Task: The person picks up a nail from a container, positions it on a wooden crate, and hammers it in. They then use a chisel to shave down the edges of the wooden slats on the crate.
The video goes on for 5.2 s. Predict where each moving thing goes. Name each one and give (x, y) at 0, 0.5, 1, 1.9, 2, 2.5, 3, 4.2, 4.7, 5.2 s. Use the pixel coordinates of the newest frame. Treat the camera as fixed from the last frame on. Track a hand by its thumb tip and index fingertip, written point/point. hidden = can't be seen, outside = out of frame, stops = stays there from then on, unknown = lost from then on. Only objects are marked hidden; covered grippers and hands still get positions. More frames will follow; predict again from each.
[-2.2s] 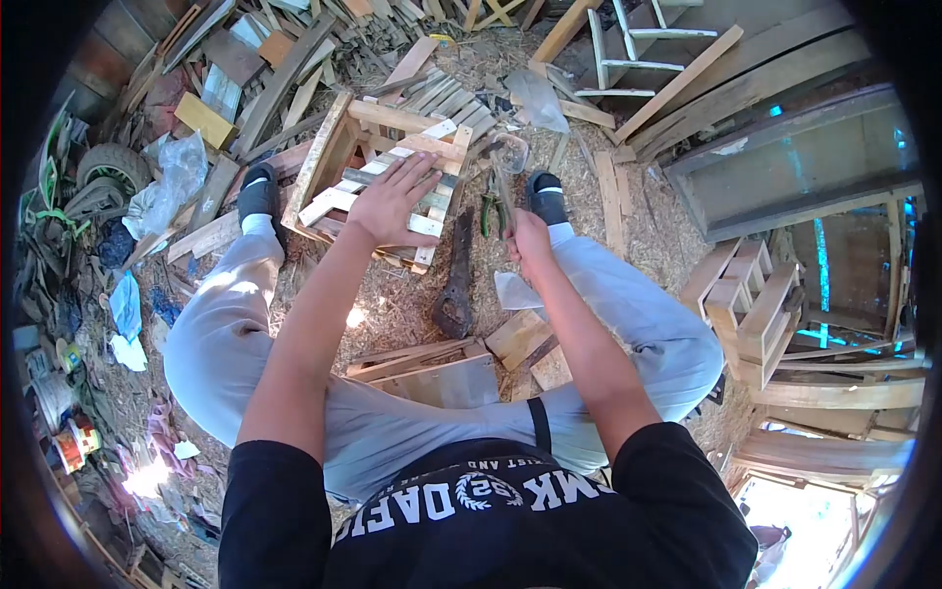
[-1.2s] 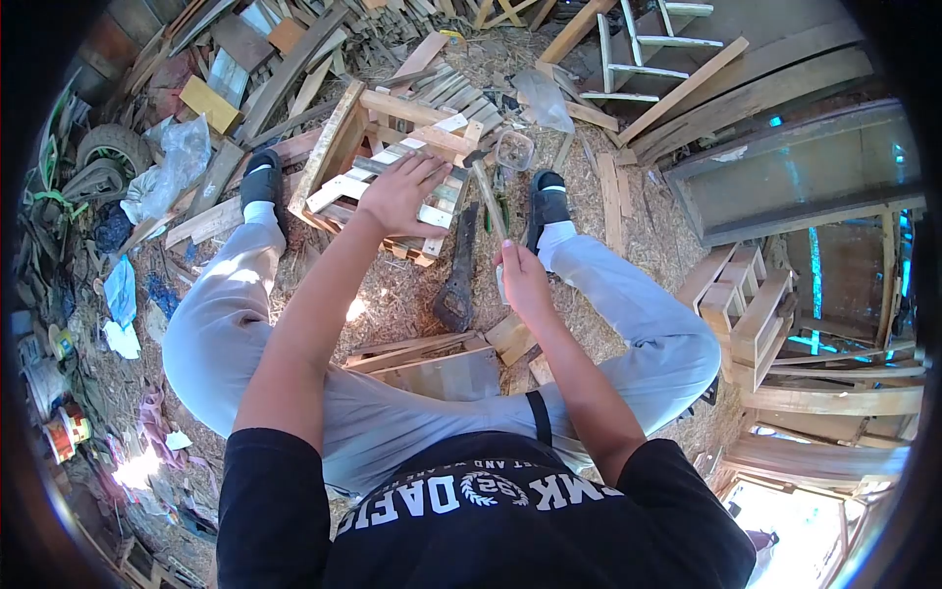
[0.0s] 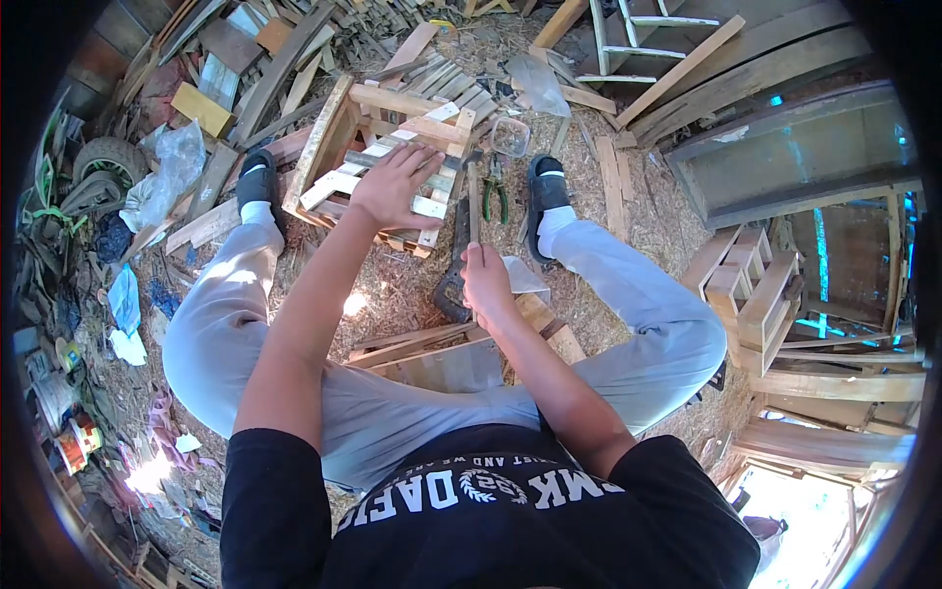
wooden-handled hammer: (474, 208) (472, 208) (487, 197) (482, 177) (487, 172) (474, 195) (479, 183) (485, 180) (478, 184) (483, 192)
right hand: (469, 243)/(463, 256) (469, 245)/(463, 258) (492, 238)/(484, 254) (495, 220)/(490, 237) (496, 220)/(490, 234) (490, 229)/(491, 241) stops

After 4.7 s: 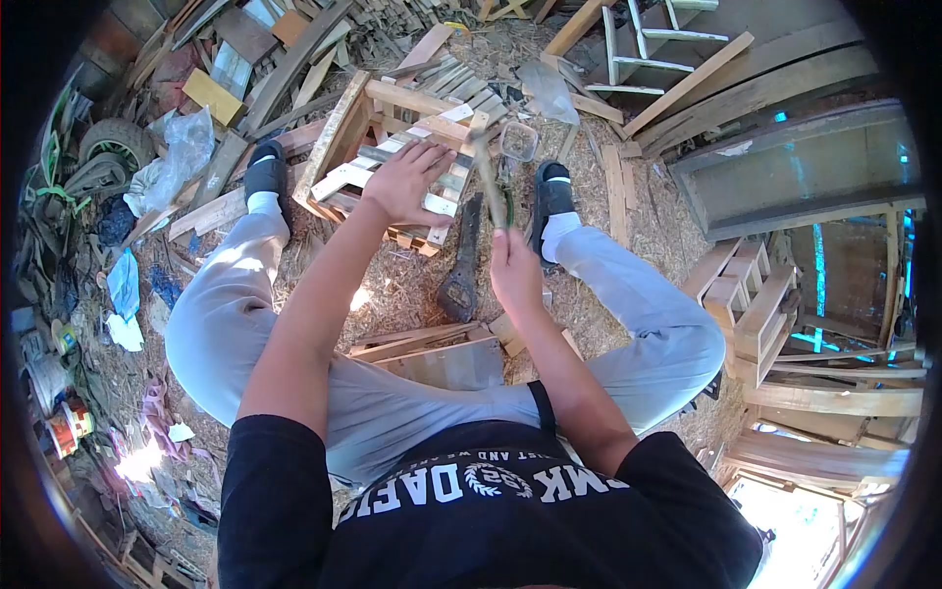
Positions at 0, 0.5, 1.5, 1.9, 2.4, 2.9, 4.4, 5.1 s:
wooden-handled hammer: (490, 184) (494, 193) (481, 199) (482, 199) (501, 184) (495, 189) (484, 198) (501, 150)
right hand: (504, 230)/(504, 243) (501, 232)/(504, 242) (499, 233)/(504, 242) (496, 235)/(503, 245) (502, 231)/(502, 247) (507, 229)/(505, 242) (494, 238)/(501, 253) (474, 181)/(474, 167)

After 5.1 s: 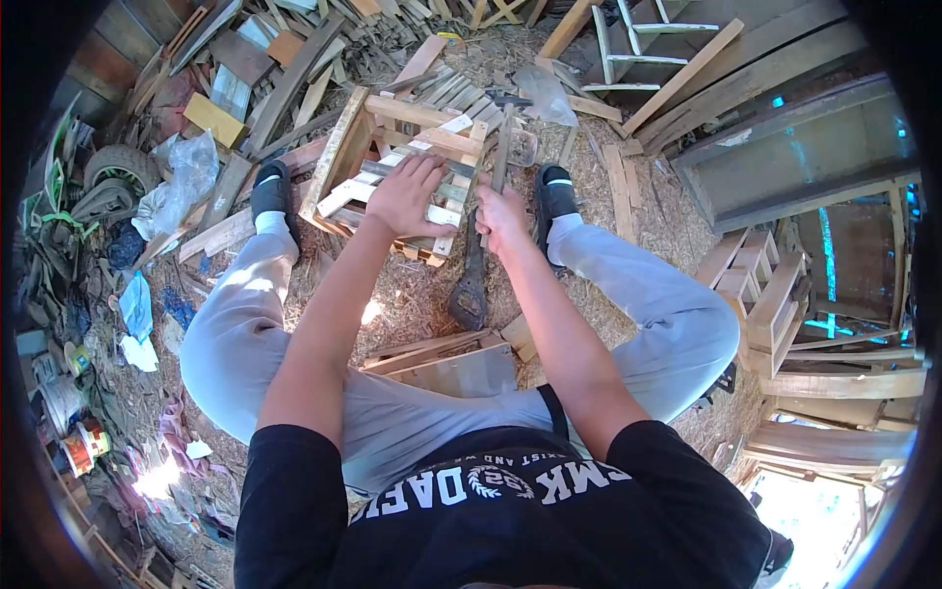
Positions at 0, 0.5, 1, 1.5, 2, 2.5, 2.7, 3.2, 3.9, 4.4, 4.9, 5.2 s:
wooden-handled hammer: (500, 158) (492, 149) (484, 153) (541, 127) (587, 108) (577, 121) (581, 130) (570, 129) stops
left hand: (453, 229)/(442, 165) (453, 231)/(442, 166) (453, 231)/(443, 167) (456, 225)/(451, 164) (482, 182)/(481, 145) (511, 145)/(510, 140) (512, 141)/(510, 137) (507, 143)/(503, 138) (506, 144)/(507, 136) (502, 148)/(506, 139) (502, 147)/(503, 138) (531, 140)/(531, 135)
right hand: (476, 190)/(475, 176) (469, 186)/(470, 176) (467, 189)/(467, 182) (541, 159)/(530, 162) (593, 135)/(589, 140) (570, 140)/(564, 138) (575, 151)/(569, 149) (567, 159)/(563, 155) (569, 160)/(564, 157) (570, 161)/(566, 160) (572, 162)/(567, 160) (565, 155)/(560, 153)

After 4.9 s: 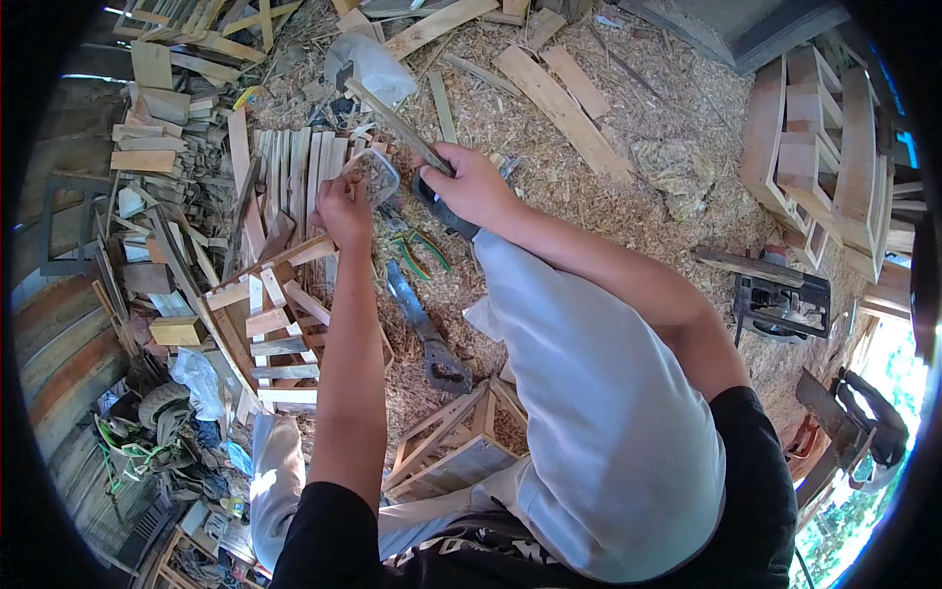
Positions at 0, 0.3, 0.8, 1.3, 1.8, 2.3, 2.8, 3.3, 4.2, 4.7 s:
wooden-handled hammer: (397, 125) (386, 131) (285, 212) (196, 539) (237, 352) (211, 336) (218, 309) (229, 289) (243, 343) (259, 347)
slatted wooden crate with diagonal brace: (283, 327) (283, 327) (283, 327) (283, 327) (293, 337) (303, 323) (315, 307) (309, 312) (303, 347) (297, 354)
small metal nail: hidden (331, 218) (165, 417) (182, 481) hidden hidden hidden hidden hidden (255, 394)
left hand: (362, 185)/(353, 177) (333, 224)/(327, 217) (166, 422)/(158, 414) (180, 486)/(175, 474) (189, 481)/(190, 474) (147, 511)/(147, 503) (139, 508)/(138, 496) (143, 519)/(141, 507) (171, 473)/(168, 470) (256, 396)/(253, 392)
right hand: (425, 173)/(422, 167) (406, 174)/(406, 167) (342, 251)/(333, 226) (236, 557)/(241, 539) (264, 374)/(282, 354) (231, 343)/(236, 318) (241, 325)/(253, 300) (255, 315)/(264, 305) (263, 369)/(281, 350) (293, 373)/(307, 359)

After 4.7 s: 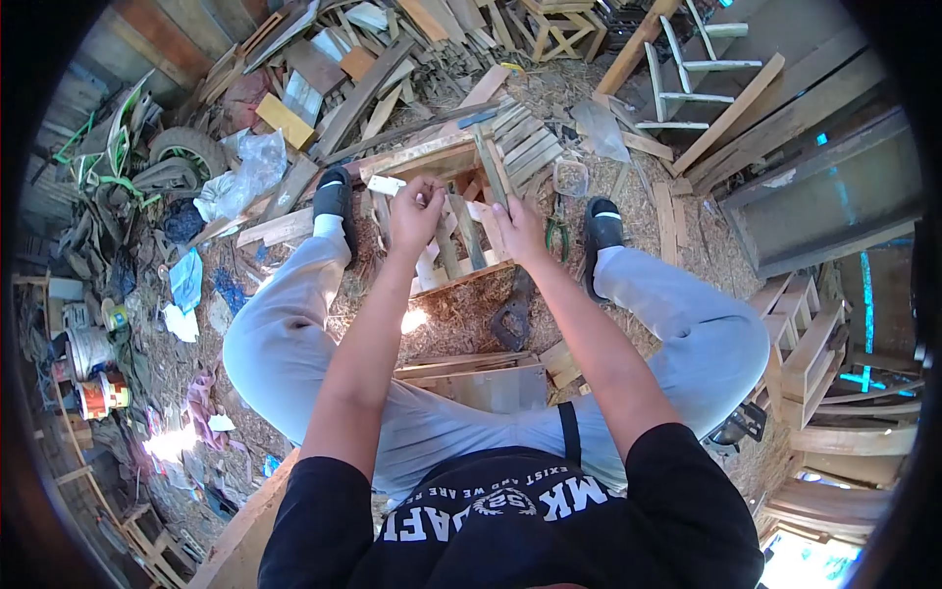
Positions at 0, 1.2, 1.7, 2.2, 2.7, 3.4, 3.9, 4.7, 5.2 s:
wooden-handled hammer: (490, 171) (494, 181) (494, 180) (494, 180) (480, 174) (472, 234) stops
small metal nail: (439, 190) (456, 205) (457, 205) (459, 205) (441, 204) (432, 205) stops
left hand: (440, 192)/(437, 188) (455, 208)/(455, 205) (458, 208)/(456, 204) (459, 207)/(454, 187) (441, 209)/(432, 194) (435, 212)/(422, 202) stops
right hand: (494, 206)/(505, 210) (497, 211)/(505, 218) (497, 211)/(506, 218) (495, 211)/(504, 217) (486, 207)/(492, 198) (492, 267)/(496, 266) stops

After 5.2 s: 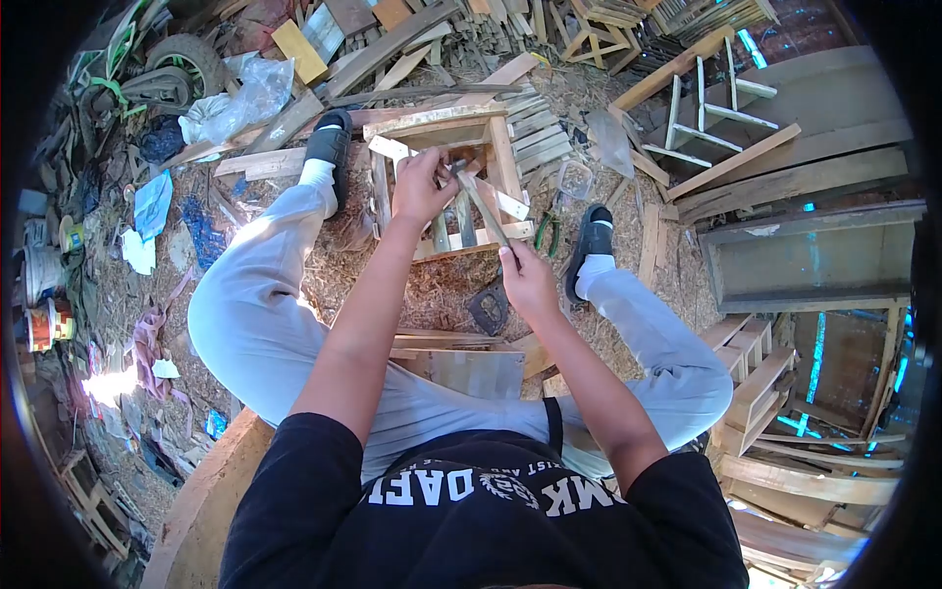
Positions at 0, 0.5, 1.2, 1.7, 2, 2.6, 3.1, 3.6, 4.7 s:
wooden-handled hammer: (484, 212) (487, 213) (490, 208) (488, 209) (487, 216) (497, 181) (522, 180) (546, 169) (491, 196)
left hand: (453, 181)/(444, 167) (454, 180)/(443, 164) (453, 176)/(441, 163) (454, 180)/(443, 162) (453, 183)/(443, 164) (453, 177)/(442, 156) (448, 204)/(419, 186) (428, 200)/(430, 167) (419, 171)/(388, 153)
right hand: (504, 250)/(504, 246) (505, 249)/(505, 242) (508, 249)/(508, 244) (506, 250)/(506, 244) (505, 249)/(506, 245) (507, 225)/(509, 224) (526, 221)/(521, 222) (546, 216)/(536, 218) (511, 238)/(513, 240)

